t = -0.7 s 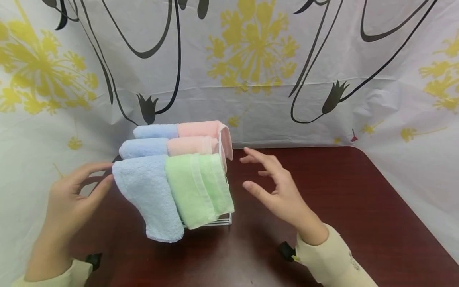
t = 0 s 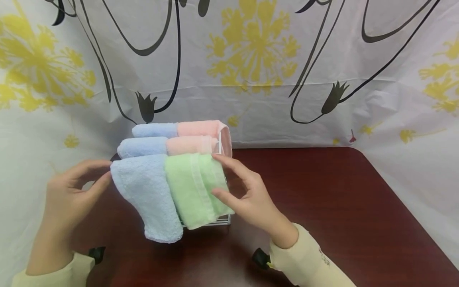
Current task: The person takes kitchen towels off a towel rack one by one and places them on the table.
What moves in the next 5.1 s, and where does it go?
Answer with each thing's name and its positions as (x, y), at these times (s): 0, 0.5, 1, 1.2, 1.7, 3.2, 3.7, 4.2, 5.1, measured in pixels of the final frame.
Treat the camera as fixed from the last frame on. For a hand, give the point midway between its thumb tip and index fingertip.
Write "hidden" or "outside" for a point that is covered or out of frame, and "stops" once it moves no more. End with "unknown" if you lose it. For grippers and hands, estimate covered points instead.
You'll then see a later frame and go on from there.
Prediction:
green towel: (196, 189) (197, 190) (197, 191) (196, 191) (192, 181) (230, 125) (255, 120) (280, 126) (271, 153)
right hand: (217, 174) (199, 171) (197, 171) (197, 172) (195, 165) (261, 122) (287, 119) (308, 123) (282, 143)

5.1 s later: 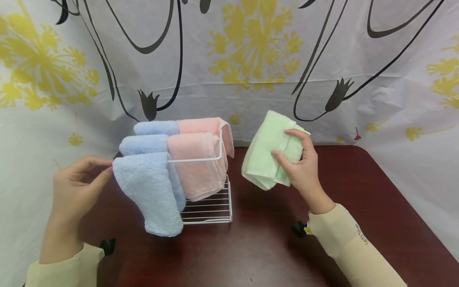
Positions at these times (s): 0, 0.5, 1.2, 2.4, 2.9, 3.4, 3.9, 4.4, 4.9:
green towel: (273, 151) (267, 164) (257, 165) (255, 169) (256, 170) (260, 169) stops
right hand: (285, 141) (273, 149) (259, 152) (257, 154) (265, 153) (276, 154) (286, 155) (289, 156) (254, 171)

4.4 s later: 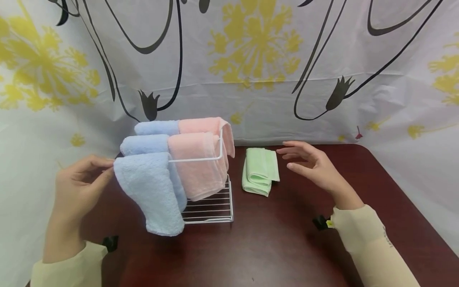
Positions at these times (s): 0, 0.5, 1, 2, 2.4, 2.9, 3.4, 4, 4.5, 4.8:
light blue towel: (151, 191) (151, 191) (151, 191) (151, 191) (151, 191) (153, 191) (170, 186) (194, 179) (194, 173) (194, 161)
right hand: (290, 156) (255, 170) (214, 185) (153, 182) (146, 179) (155, 181) (176, 178) (207, 167) (207, 161) (210, 150)

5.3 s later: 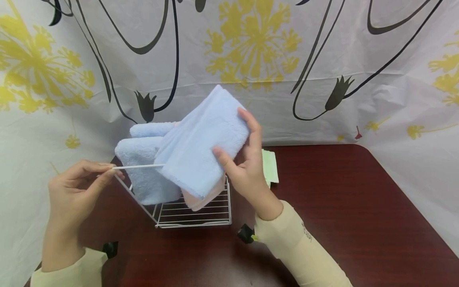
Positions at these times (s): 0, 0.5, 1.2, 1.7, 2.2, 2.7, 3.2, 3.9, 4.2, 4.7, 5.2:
light blue towel: (204, 142) (220, 132) (249, 124) (278, 128) (299, 148) (302, 170) (291, 173) (289, 172) (290, 172) (291, 174) (294, 175)
right hand: (231, 129) (253, 120) (286, 116) (310, 119) (319, 135) (312, 151) (295, 156) (293, 157) (294, 158) (298, 159) (305, 161)

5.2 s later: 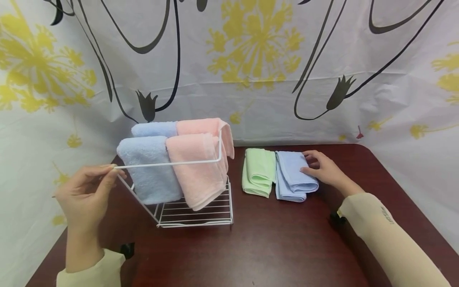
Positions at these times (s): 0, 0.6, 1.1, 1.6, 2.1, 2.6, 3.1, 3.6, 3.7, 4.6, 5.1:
pink towel: (197, 170) (197, 170) (197, 170) (197, 170) (197, 170) (197, 170) (198, 170) (198, 169) (197, 167) (197, 148) (202, 133)
left hand: (119, 169) (120, 169) (120, 169) (122, 171) (132, 172) stops
right hand: (307, 161) (307, 152) (283, 143) (246, 130) (208, 133) (200, 143) (203, 144) (205, 141) (204, 139) (216, 120) (231, 108)

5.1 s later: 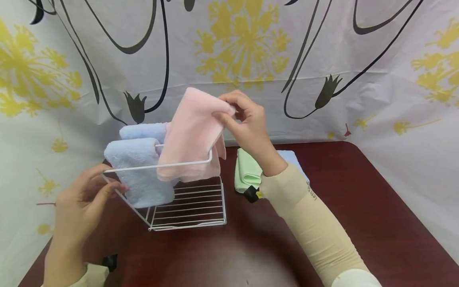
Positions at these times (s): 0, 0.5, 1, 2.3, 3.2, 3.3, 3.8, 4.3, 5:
pink towel: (192, 133) (200, 122) (218, 110) (261, 119) (306, 150) (312, 154) (336, 172) (326, 176) (320, 173)
right hand: (221, 108) (235, 104) (256, 93) (298, 100) (327, 126) (330, 128) (341, 144) (329, 150) (321, 147)

